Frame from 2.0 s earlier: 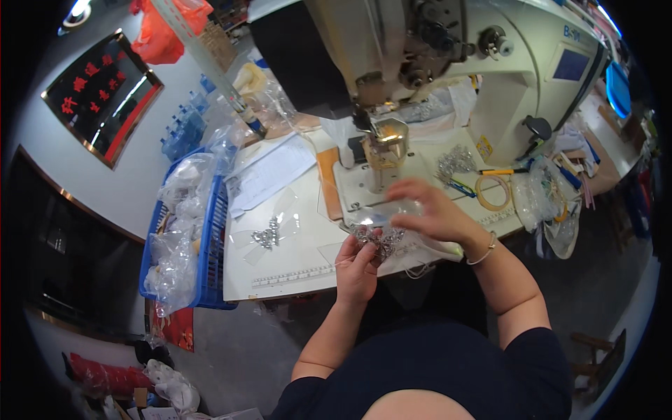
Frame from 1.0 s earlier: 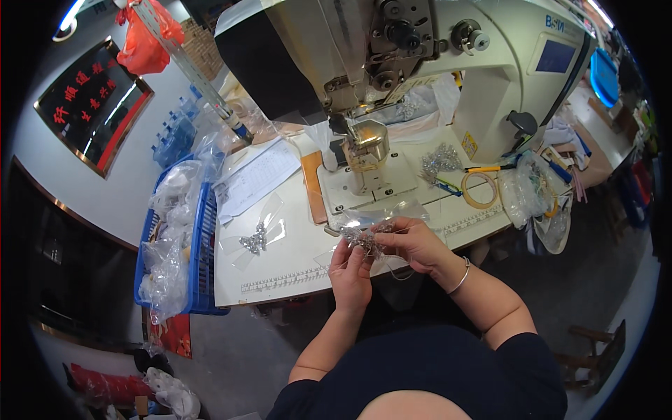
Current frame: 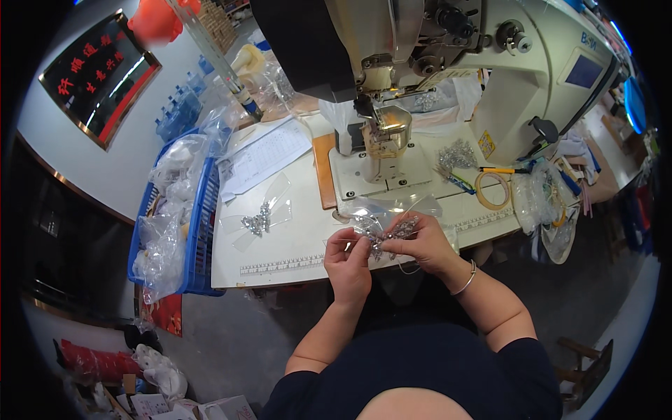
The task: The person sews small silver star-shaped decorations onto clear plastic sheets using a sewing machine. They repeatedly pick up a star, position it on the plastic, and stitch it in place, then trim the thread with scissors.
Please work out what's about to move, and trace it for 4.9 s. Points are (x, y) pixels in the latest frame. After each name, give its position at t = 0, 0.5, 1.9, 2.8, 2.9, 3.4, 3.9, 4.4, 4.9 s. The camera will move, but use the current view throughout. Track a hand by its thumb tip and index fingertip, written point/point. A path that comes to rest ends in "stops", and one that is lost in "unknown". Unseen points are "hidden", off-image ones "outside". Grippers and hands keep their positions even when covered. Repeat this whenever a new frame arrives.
clear plastic piece with silver decoration: (380, 235) (391, 235) (392, 243) (383, 245) (382, 241) (390, 236) (389, 230) (389, 236) (391, 230)
left hand: (364, 242)/(351, 231) (355, 260)/(357, 221) (371, 247)/(372, 243) (366, 248)/(362, 246) (361, 251)/(355, 242) (379, 256)/(375, 256) (382, 247)/(376, 226) (372, 241)/(370, 225) (360, 237)/(372, 221)
right hand: (387, 246)/(389, 231) (395, 240)/(400, 228) (400, 258)/(402, 239) (390, 258)/(394, 241) (389, 251)/(395, 236) (393, 241)/(400, 227) (391, 245)/(399, 232) (391, 245)/(399, 234) (396, 238)/(404, 227)

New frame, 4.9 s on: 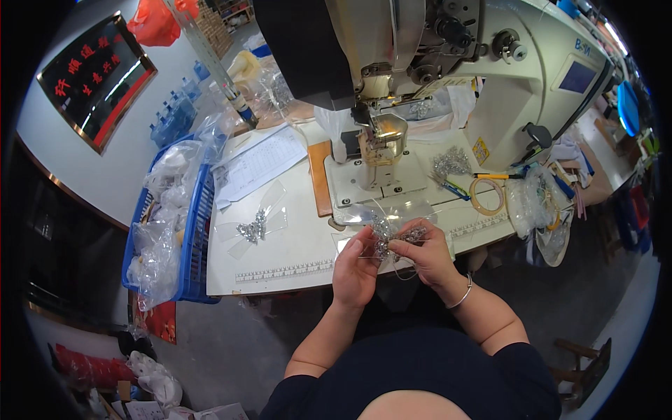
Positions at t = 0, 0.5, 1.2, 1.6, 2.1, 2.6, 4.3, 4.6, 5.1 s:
clear plastic piece with silver decoration: (386, 236) (387, 243) (382, 242) (378, 245) (390, 249) (397, 257) (396, 236) (393, 222) (389, 167)
left hand: (356, 244)/(368, 228) (368, 244)/(366, 236) (369, 250)/(365, 239) (364, 251)/(360, 239) (374, 249)/(373, 233) (388, 254)/(382, 233) (391, 225)/(411, 195) (386, 237)/(396, 205) (376, 172)/(375, 164)
right hand: (392, 244)/(400, 234) (413, 208)/(389, 231) (394, 249)/(392, 232) (389, 251)/(387, 236) (431, 222)/(440, 186) (396, 243)/(402, 239) (412, 217)/(414, 211) (410, 210)/(413, 204) (403, 154)/(406, 152)

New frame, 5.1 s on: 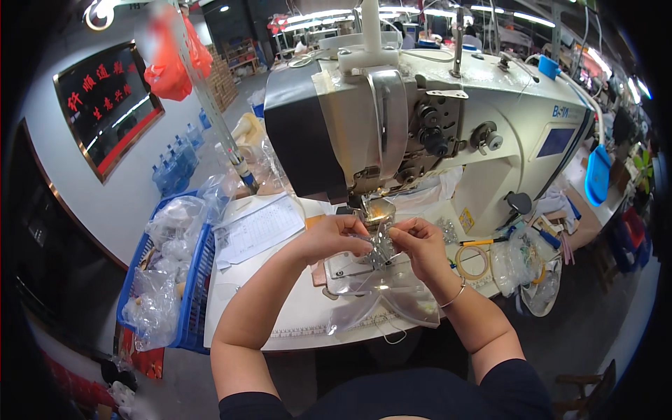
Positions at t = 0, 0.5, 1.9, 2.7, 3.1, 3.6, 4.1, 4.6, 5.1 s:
clear plastic piece with silver decoration: (380, 246) (372, 298) (370, 225) (368, 223) (365, 221) (365, 226) (351, 217) (343, 220) (338, 219)
thread snips with blue-green handles: (441, 260) (441, 260) hidden hidden hidden hidden hidden hidden (437, 217)
left hand: (368, 251)/(368, 242) (367, 300)/(366, 292) (354, 223)/(357, 198) (351, 218)/(356, 194) (353, 212)/(355, 196) (353, 219)/(353, 209) (345, 192)/(347, 184) (332, 214)/(339, 215) (328, 214)/(335, 212)
right hand: (393, 233)/(395, 231) (382, 287)/(384, 281) (381, 209)/(389, 205) (380, 207)/(387, 202) (379, 202)/(388, 197) (384, 212)/(389, 211) (374, 192)/(375, 189) (417, 234)/(417, 232) (436, 227)/(435, 212)

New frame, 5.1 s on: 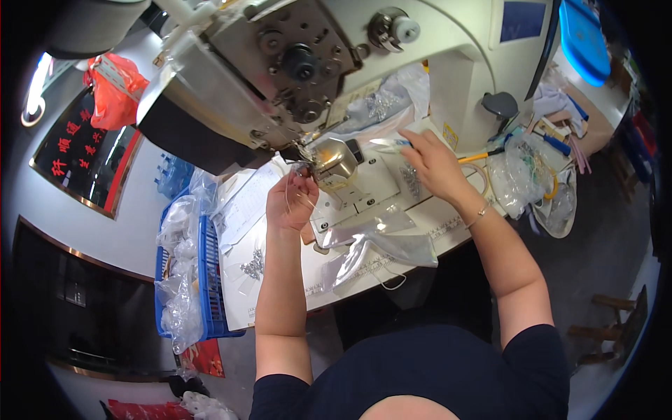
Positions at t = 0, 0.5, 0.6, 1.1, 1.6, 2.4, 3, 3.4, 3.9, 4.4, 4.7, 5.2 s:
clear plastic piece with silver decoration: (301, 174) (294, 175) (294, 174) (270, 199) (292, 247) (309, 247) (314, 257) (316, 275) (319, 261) (326, 265) stops
thread snips with blue-green handles: (393, 144) (322, 162) (323, 160) (403, 170) (396, 199) (330, 234) (335, 250) (328, 255) (346, 233) (355, 240) (357, 243) (344, 264)
left hand: (289, 172)/(295, 168) (282, 172)/(289, 166) (282, 171)/(288, 165) (267, 212)/(264, 208) (293, 263)/(289, 258) (307, 264)/(308, 262) (305, 269)/(300, 271) (311, 269)/(303, 266) (320, 278)/(313, 269) (334, 282)/(323, 268) (332, 279)/(329, 264) (334, 282)/(331, 263)
right hand: (406, 153)/(402, 136) (331, 153)/(347, 152) (332, 152)/(348, 152) (413, 174)/(415, 165) (400, 210)/(395, 195) (343, 237)/(340, 228) (341, 254)/(339, 246) (346, 254)/(343, 244) (322, 244)/(315, 244) (331, 258)/(333, 257) (332, 261)/(332, 256) (356, 268)/(348, 240)

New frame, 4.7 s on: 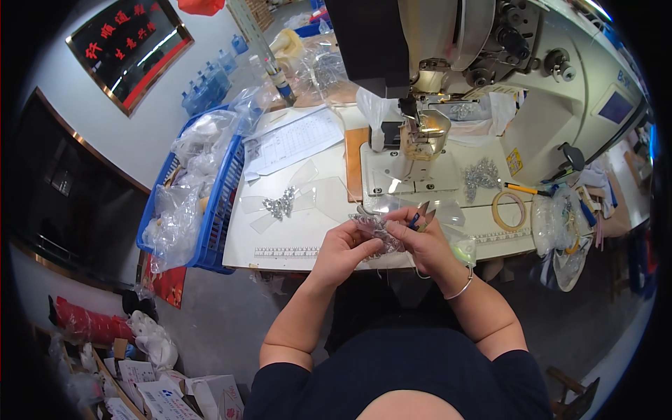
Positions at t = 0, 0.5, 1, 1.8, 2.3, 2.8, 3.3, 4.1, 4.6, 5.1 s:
clear plastic piece with silver decoration: (382, 233) (376, 229) (382, 233) (376, 231) (382, 201) (376, 219) (374, 230) (366, 228) (372, 222) (375, 229)
thread snips with blue-green handles: (420, 217) (400, 233) (397, 230) (399, 240) (420, 255) (449, 214) (424, 218) (398, 231) (424, 204) (393, 219)
left hand: (379, 244)/(380, 228) (378, 248)/(379, 229) (382, 255)/(382, 236) (381, 255)/(381, 232) (377, 243)/(367, 201) (354, 232)/(356, 205) (362, 237)/(357, 209) (367, 236)/(348, 213) (366, 230)/(357, 205) (368, 238)/(366, 212)
right hand: (390, 225)/(387, 221) (410, 241)/(416, 211) (403, 241)/(417, 227) (409, 248)/(420, 236) (408, 225)/(410, 215) (435, 209)/(430, 197) (405, 229)/(401, 207) (393, 231)/(402, 222) (404, 212)/(399, 202) (403, 239)/(399, 226)

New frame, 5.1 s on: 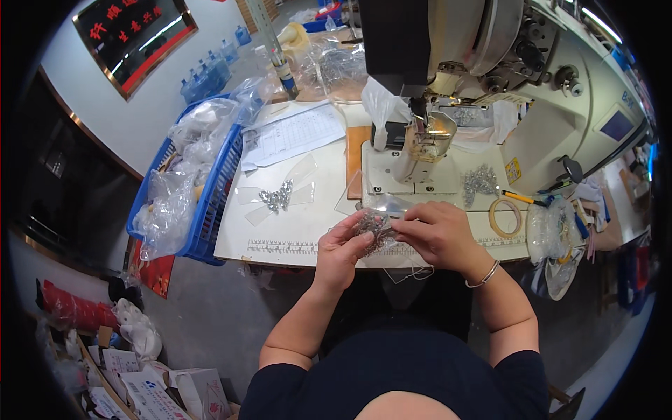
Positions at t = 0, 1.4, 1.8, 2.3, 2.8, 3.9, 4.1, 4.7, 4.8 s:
clear plastic piece with silver decoration: (375, 227) (372, 226) (367, 225) (367, 225) (378, 237) (387, 242) (390, 247) (392, 238) (393, 238)
thread snips with blue-green handles: (395, 217) (389, 233) (386, 232) (386, 231) (429, 221) (427, 221) (424, 228) (417, 228) (417, 228)
left hand: (367, 236)/(366, 209) (376, 241)/(366, 210) (376, 242)/(362, 211) (376, 244)/(360, 211) (372, 252)/(364, 208) (374, 259)/(372, 248) (378, 260)/(378, 254) (380, 252)/(387, 252) (380, 251)/(385, 251)
right hand: (403, 238)/(401, 225) (404, 239)/(405, 233) (405, 238)/(404, 232) (397, 240)/(398, 232) (415, 234)/(419, 210) (418, 236)/(420, 209) (407, 243)/(410, 218) (399, 227)/(400, 233) (400, 225)/(400, 231)

